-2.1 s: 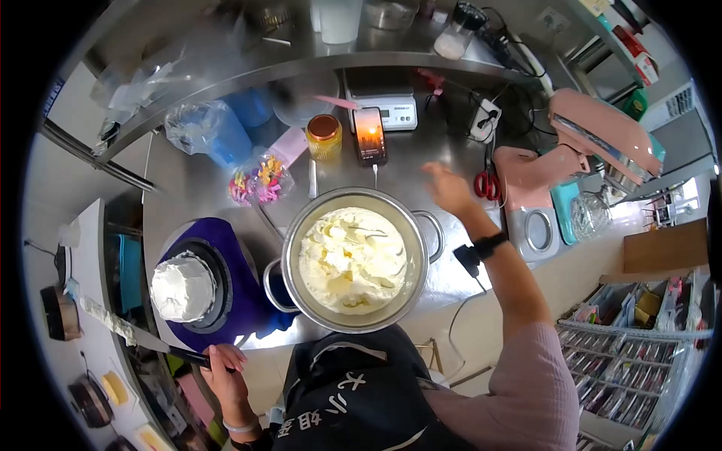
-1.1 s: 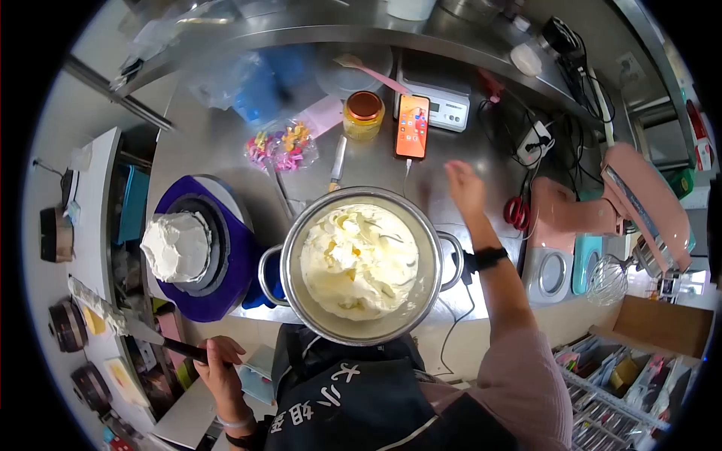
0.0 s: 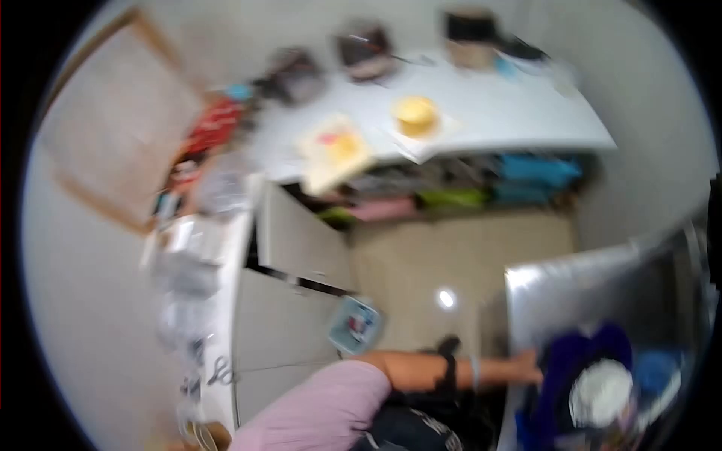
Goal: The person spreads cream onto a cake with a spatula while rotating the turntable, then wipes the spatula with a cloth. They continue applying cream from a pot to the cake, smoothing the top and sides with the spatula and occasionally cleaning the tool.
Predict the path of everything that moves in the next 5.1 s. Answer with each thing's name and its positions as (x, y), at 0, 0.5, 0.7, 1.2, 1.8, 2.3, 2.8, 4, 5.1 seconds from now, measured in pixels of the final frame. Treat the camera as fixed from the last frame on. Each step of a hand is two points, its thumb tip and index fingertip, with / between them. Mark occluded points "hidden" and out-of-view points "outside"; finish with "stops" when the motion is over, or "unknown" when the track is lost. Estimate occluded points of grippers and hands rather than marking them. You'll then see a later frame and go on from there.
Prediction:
wide metal icing spatula with black handle: hidden (637, 417) (636, 399) (632, 379) (620, 381) (610, 376) (602, 394) (603, 392) (594, 405)
left hand: (542, 385)/(542, 368) (535, 390)/(535, 389) (537, 390)/(538, 389) (536, 406)/(535, 408) (532, 409)/(527, 411) (535, 403)/(531, 404) (539, 388)/(541, 383) (536, 382)/(541, 381) (540, 378)/(543, 379)
right hand: (609, 450)/(607, 443) (635, 441)/(641, 432) (640, 420)/(643, 412) (644, 400)/(641, 384) (636, 390)/(635, 381) (615, 397)/(617, 386) (609, 409)/(612, 396) (613, 413)/(612, 394) (607, 414)/(606, 399)

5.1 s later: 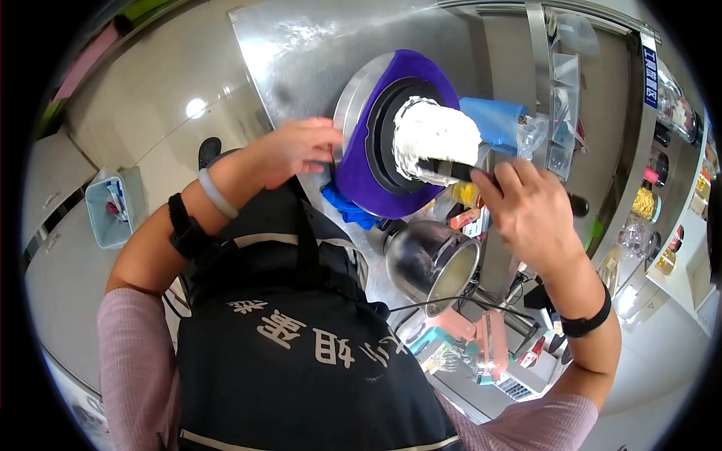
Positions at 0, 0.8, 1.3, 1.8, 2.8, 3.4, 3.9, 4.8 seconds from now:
wide metal icing spatula with black handle: (468, 173) (465, 167) (466, 168) (465, 178) (471, 165) (480, 172) (479, 171) (483, 166)
left hand: (347, 143)/(349, 142) (346, 130)/(350, 133) (340, 139)/(344, 146) (312, 88)/(338, 119) (306, 76)/(344, 111) (312, 81)/(347, 112) (310, 81)/(342, 117) (317, 88)/(346, 121)
right hand: (498, 187)/(487, 163) (495, 186)/(491, 170) (491, 191)/(490, 176) (491, 198)/(492, 189) (501, 181)/(494, 163) (513, 187)/(498, 170) (510, 185)/(498, 169) (511, 178)/(498, 164)

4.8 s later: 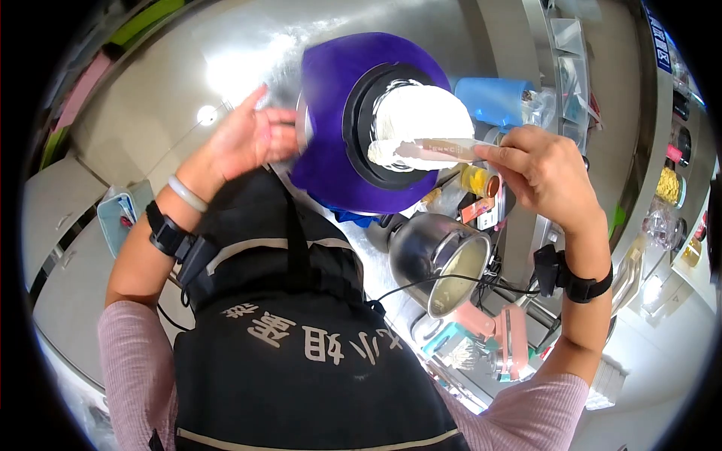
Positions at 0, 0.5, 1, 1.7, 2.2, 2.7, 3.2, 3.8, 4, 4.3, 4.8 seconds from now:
wide metal icing spatula with black handle: (465, 150) (467, 147) (471, 141) (477, 141) (481, 139) (480, 136) (487, 136) (485, 143) (484, 144) (484, 144) (522, 205)
left hand: (274, 89)/(309, 118) (274, 90)/(314, 123) (277, 91)/(315, 123) (280, 94)/(317, 124) (276, 88)/(315, 118) (271, 79)/(316, 105) (267, 76)/(311, 101) (274, 94)/(314, 124) (272, 88)/(313, 118) (279, 97)/(315, 125) (286, 68)/(316, 95)
right hand: (502, 162)/(483, 146) (501, 158)/(487, 142) (504, 153)/(490, 140) (504, 152)/(495, 141) (506, 152)/(496, 139) (505, 148)/(495, 135) (508, 149)/(500, 136) (505, 156)/(498, 144) (504, 159)/(498, 145) (503, 158)/(497, 145) (550, 230)/(543, 215)

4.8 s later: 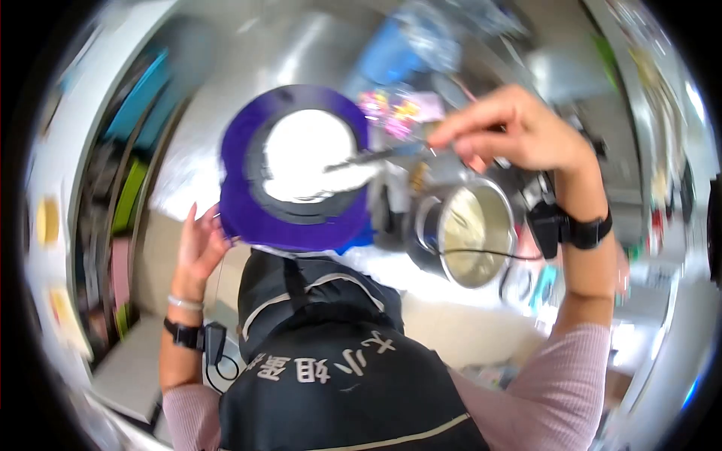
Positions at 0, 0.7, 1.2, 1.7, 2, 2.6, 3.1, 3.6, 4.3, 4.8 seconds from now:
wide metal icing spatula with black handle: (395, 152) (481, 297) (496, 280) (513, 315) (477, 342) (450, 338) (416, 244) (145, 266) (286, 260) (404, 170)
steel pot of cream: (465, 232) (465, 232) (486, 235) stops
blue cloth: (361, 237) (361, 237) (361, 237) (361, 237) (361, 237) (367, 248) (356, 311) (173, 321) (136, 223) (192, 176)
left hand: (197, 198)/(227, 197) (410, 239)/(406, 229) (457, 216)/(456, 215) (459, 227)/(451, 229) (390, 258)/(390, 250) (359, 254)/(366, 249) (311, 284)/(333, 272) (193, 293)/(203, 277) (130, 209)/(139, 197) (249, 244)/(254, 218)
right hand: (462, 145)/(437, 137) (480, 320)/(479, 303) (484, 308)/(493, 295) (505, 337)/(505, 326) (480, 353)/(475, 344) (432, 331)/(451, 322) (384, 301)/(377, 298) (194, 311)/(189, 306) (323, 279)/(318, 299) (411, 183)/(403, 173)

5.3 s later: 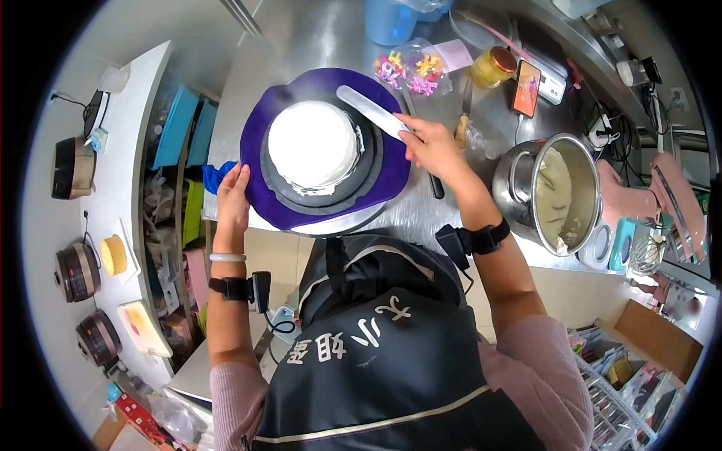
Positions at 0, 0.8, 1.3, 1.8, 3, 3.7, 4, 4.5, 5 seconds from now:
wide metal icing spatula with black handle: (389, 124) (396, 179) (387, 202) (370, 216) (355, 229) (551, 260) (538, 291) (231, 241) (196, 232)
blue cloth: (220, 177) (220, 177) (220, 177) (220, 177) (220, 177) (220, 177) (226, 183) (160, 259) (177, 268)
left hand: (243, 163)/(247, 158) (258, 191)/(263, 187) (289, 232)/(289, 220) (277, 231)/(278, 215) (278, 229)/(290, 222) (238, 201)/(246, 200) (230, 177)/(231, 186) (154, 254)/(164, 217) (174, 250)/(186, 224)
right hand: (399, 133)/(394, 114) (414, 194)/(412, 173) (408, 217)/(406, 194) (393, 228)/(392, 205) (379, 239)/(376, 215) (540, 271)/(548, 249) (524, 318)/(534, 303) (273, 246)/(270, 224) (217, 251)/(224, 219)

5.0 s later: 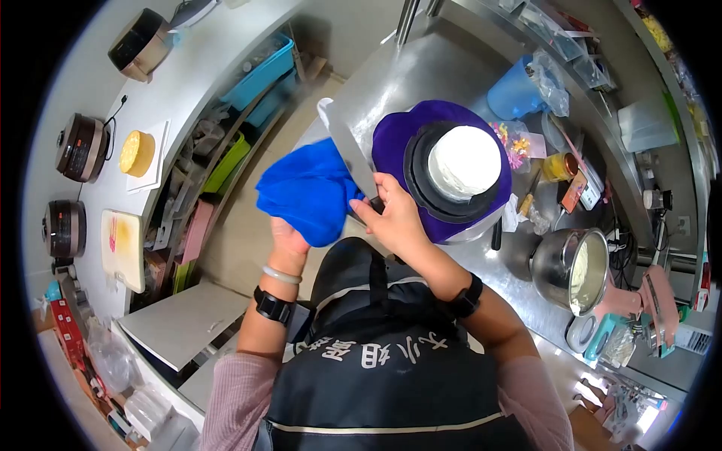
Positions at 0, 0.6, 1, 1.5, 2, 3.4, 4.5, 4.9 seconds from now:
wide metal icing spatula with black handle: (359, 169) (508, 235) (516, 247) (512, 262) stops
blue cloth: (308, 191) (318, 165) (339, 159) stops
narrow palette knife with black handle: (499, 223) (499, 223) (499, 223) (508, 221) (503, 189) (499, 199) (529, 197) (533, 197)
left hand: (277, 175)/(309, 159) (292, 154)/(309, 143) (326, 165)/(320, 158) (393, 209)/(391, 202) (400, 213)/(403, 212) (410, 231)/(416, 233) stops
right hand: (351, 201)/(366, 177) (501, 260)/(499, 248) (512, 262)/(520, 252) (503, 246)/(509, 232) (524, 229)/(514, 200) (520, 238)/(515, 218) (551, 232)/(544, 214) (548, 237)/(544, 218)

